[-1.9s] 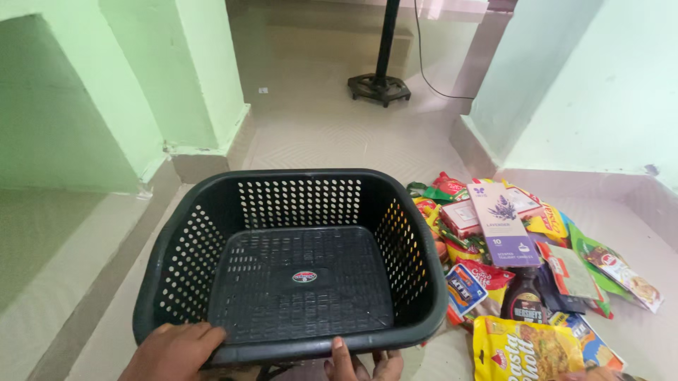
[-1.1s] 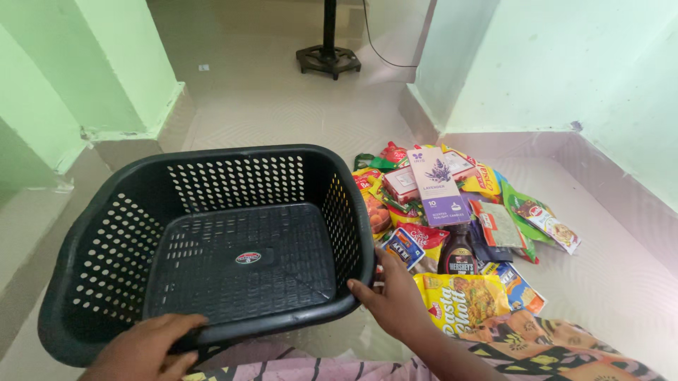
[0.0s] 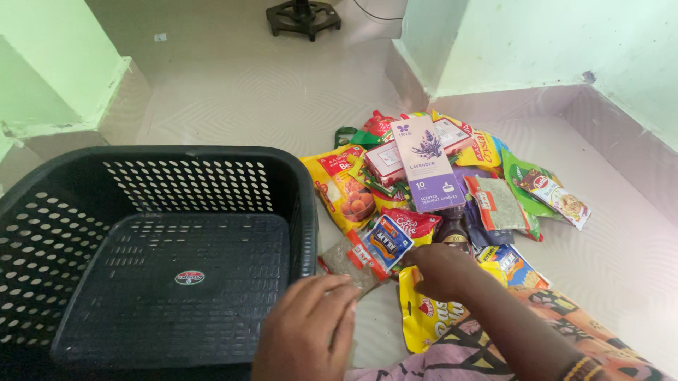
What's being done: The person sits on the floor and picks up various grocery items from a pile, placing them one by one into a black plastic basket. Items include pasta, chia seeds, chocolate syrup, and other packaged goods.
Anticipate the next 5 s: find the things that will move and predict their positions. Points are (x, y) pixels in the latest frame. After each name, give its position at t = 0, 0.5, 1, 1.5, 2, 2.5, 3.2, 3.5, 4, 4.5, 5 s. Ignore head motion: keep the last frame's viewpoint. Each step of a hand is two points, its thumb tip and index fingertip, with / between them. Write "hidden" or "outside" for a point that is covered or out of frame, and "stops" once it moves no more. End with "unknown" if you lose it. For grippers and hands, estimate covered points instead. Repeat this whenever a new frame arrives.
yellow Pasta Shott packet: (445, 309) (432, 305) (381, 277) (294, 227) (246, 257) (258, 281) (251, 287) (247, 287) (246, 295) stops
left hand: (349, 313)/(348, 294) (385, 349)/(369, 307) (376, 328)/(348, 287) (266, 276)/(260, 248) (234, 285)/(218, 261) (241, 294)/(227, 287) (249, 301)/(234, 292) (235, 286)/(231, 268) (346, 238)/(348, 223) (426, 209)/(411, 190) (437, 206)/(434, 196)
right hand: (420, 291)/(405, 265) (405, 277)/(400, 265) (409, 218)/(399, 219) (344, 255)/(332, 235) (274, 313)/(270, 268) (257, 327)/(258, 295) (249, 339)/(264, 330) (246, 342)/(246, 325) (429, 202)/(428, 181) (456, 187)/(458, 170) (449, 187)/(448, 180)

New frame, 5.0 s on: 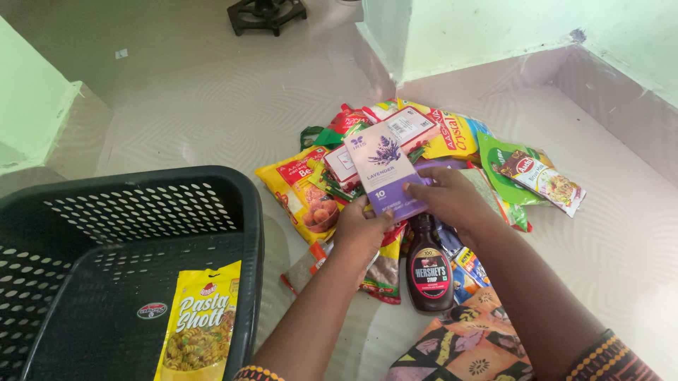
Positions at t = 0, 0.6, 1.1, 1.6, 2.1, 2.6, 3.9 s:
lavender tealight candle box: (386, 173) (300, 172) (126, 286) (144, 334) (145, 331) (147, 334) (151, 308)
left hand: (393, 213)/(392, 201) (266, 256)/(266, 206) (84, 326)/(95, 278) (113, 353)/(107, 340) (138, 377)/(129, 344) outside/(127, 334) (46, 355)/(51, 332)
right hand: (404, 191)/(408, 181) (322, 233)/(321, 191) (112, 361)/(131, 294) outside/(153, 338) outside/(154, 343) outside/(143, 354) outside/(84, 376)

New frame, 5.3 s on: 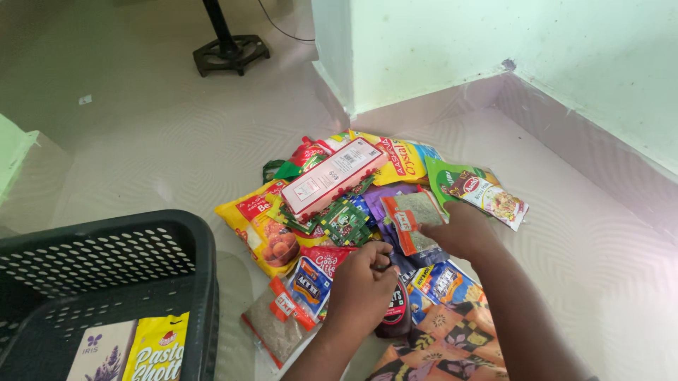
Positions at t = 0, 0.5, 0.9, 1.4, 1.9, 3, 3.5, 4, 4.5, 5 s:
orange-edged packet of green fennel seeds: (414, 220) (403, 226) (361, 232) (340, 244) (278, 280) outside outside outside stops
left hand: (398, 271)/(388, 248) (399, 255)/(368, 228) (381, 248)/(372, 241) (337, 265)/(336, 248) (279, 318)/(268, 273) outside/(38, 362) outside outside/(52, 366) outside/(74, 361) (250, 344)/(257, 316)
right hand: (420, 229)/(446, 212) (417, 239)/(438, 222) (385, 247)/(389, 219) (367, 235)/(371, 235) (315, 279)/(323, 269) outside/(104, 349) outside outside outside/(204, 380) (407, 235)/(408, 218)

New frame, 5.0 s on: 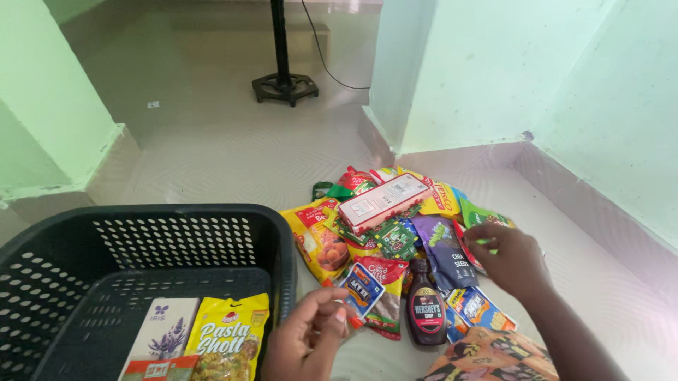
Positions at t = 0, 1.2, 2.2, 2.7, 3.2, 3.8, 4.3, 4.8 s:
purple chia seeds pouch: (446, 252) (449, 234) (409, 266) (381, 254) (261, 277) (218, 285) (236, 260) (223, 267)
left hand: (341, 317)/(344, 296) (433, 265)/(425, 256) (401, 253)/(390, 238) (385, 292)/(360, 238) (216, 289)/(216, 262) (155, 309)/(142, 279) (203, 339)/(178, 294) (205, 336)/(183, 297)
right hand: (465, 249)/(464, 237) (452, 267)/(458, 253) (439, 248)/(439, 246) (410, 282)/(415, 218) (291, 321)/(299, 261) (242, 281)/(242, 272) (249, 259)/(265, 235) (222, 293)/(241, 238)

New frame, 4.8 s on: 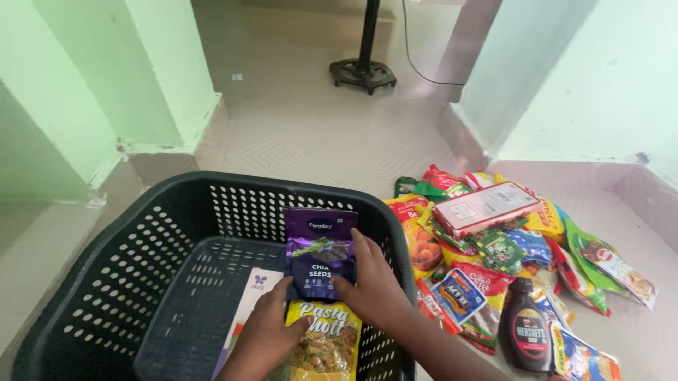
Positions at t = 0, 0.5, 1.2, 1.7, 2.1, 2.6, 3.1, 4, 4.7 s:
orange-edged packet of brown cumin seeds: (435, 312) (435, 312) (435, 312) (432, 316) (442, 310) (444, 293) (345, 333) (340, 367) (330, 363)
left hand: (310, 320)/(286, 277) (351, 317)/(361, 303) (486, 354)/(481, 309) (434, 350)/(431, 316) (437, 342)/(434, 308) (434, 315)/(433, 283) (338, 327)/(333, 316) (348, 334)/(346, 309) (522, 313)/(519, 300)
right hand: (337, 281)/(359, 229) (506, 305)/(498, 277) (494, 333)/(488, 317) (471, 346)/(464, 320) (481, 354)/(461, 318) (473, 330)/(453, 297) (390, 362)/(392, 338) (412, 369)/(410, 351) (528, 312)/(529, 297)

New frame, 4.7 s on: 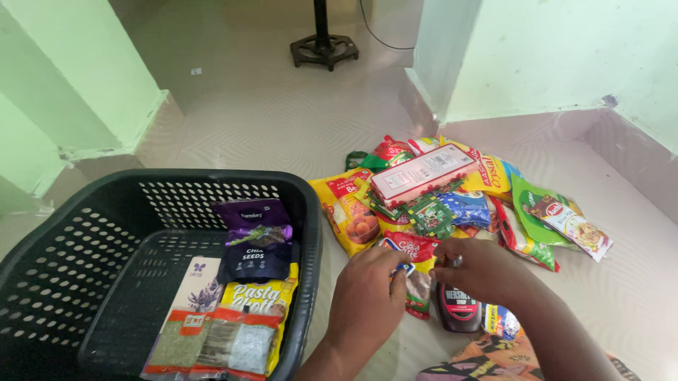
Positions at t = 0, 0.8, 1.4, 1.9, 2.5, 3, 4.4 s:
blue ACT II popcorn packet: (396, 257) (394, 284) (381, 248) (311, 265) (259, 279) (260, 283) (261, 293)
left hand: (401, 275)/(402, 262) (396, 285)/(383, 259) (377, 246)/(371, 238) (270, 280)/(267, 265) (213, 298)/(196, 283) (226, 307)/(195, 272) (382, 325)/(385, 297)
right hand: (433, 273)/(442, 258) (414, 276)/(420, 252) (385, 262)/(374, 250) (330, 284)/(330, 262) (261, 283)/(269, 272) (254, 294)/(261, 287) (412, 288)/(422, 256)

